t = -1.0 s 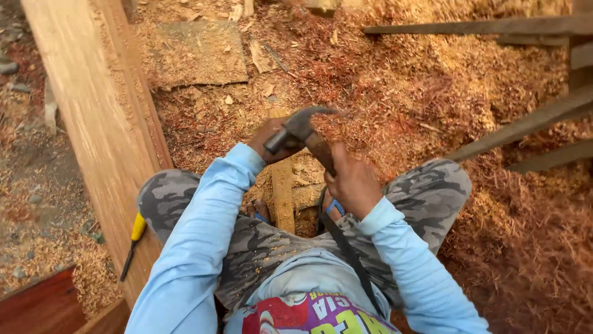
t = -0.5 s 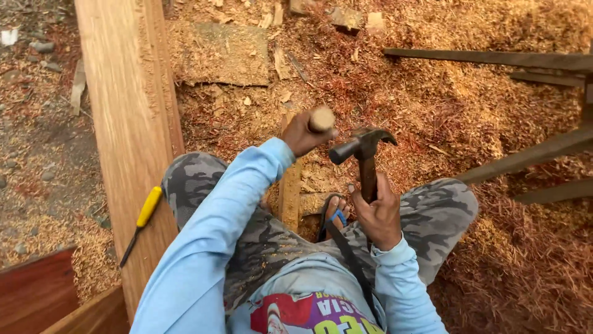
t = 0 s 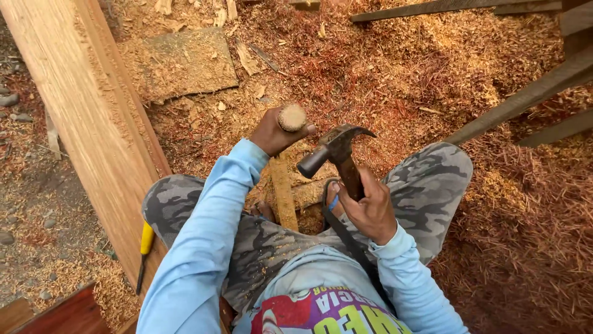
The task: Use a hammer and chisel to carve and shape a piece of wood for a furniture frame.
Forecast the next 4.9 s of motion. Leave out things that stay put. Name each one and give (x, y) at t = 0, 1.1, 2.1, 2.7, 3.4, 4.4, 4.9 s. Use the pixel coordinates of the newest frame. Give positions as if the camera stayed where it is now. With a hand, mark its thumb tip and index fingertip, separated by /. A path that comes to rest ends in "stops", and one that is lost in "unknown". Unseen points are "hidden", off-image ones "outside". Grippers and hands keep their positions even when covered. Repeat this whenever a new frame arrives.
claw hammer with dark wooden handle: (345, 165) (354, 161) (376, 180) (343, 179) (310, 157) (321, 153) (335, 166)
chisel with round wooden handle: (290, 123) (297, 132) (289, 139) (283, 141) hidden (276, 139) (294, 107)
left hand: (313, 130)/(302, 126) (321, 141)/(310, 131) (312, 146)/(305, 135) (306, 146)/(296, 136) (299, 154)/(296, 146) (301, 153)/(302, 137) (309, 108)/(305, 100)
right hand: (337, 185)/(348, 176) (339, 183)/(355, 169) (347, 181)/(370, 156) (329, 186)/(350, 156) (330, 186)/(334, 160) (328, 179)/(333, 161) (334, 189)/(341, 173)

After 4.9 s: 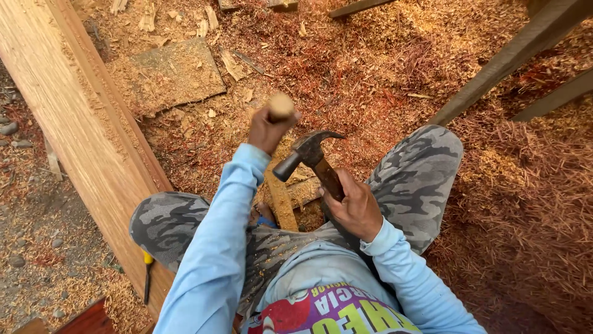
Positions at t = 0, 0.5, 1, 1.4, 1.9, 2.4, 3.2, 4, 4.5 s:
claw hammer with dark wooden handle: (321, 167) (331, 176) (336, 165) (308, 152) (340, 173) (332, 179) (335, 172) (345, 171) (355, 174)
chisel with round wooden handle: (278, 113) (270, 126) (271, 128) (271, 145) (279, 155) (278, 157) (272, 154) (261, 120) (231, 196)
left hand: (293, 112)/(289, 105) (294, 126)/(282, 128) (296, 129)/(285, 129) (298, 148)/(291, 136) (299, 155)/(291, 143) (298, 155)/(288, 147) (295, 148)/(284, 146) (282, 122)/(273, 115) (269, 199)/(256, 185)
right hand: (322, 189)/(327, 174) (328, 196)/(331, 178) (329, 184)/(337, 169) (321, 172)/(324, 154) (329, 172)/(336, 159) (319, 183)/(326, 162) (317, 180)/(326, 155) (333, 191)/(341, 177) (336, 183)/(340, 170)

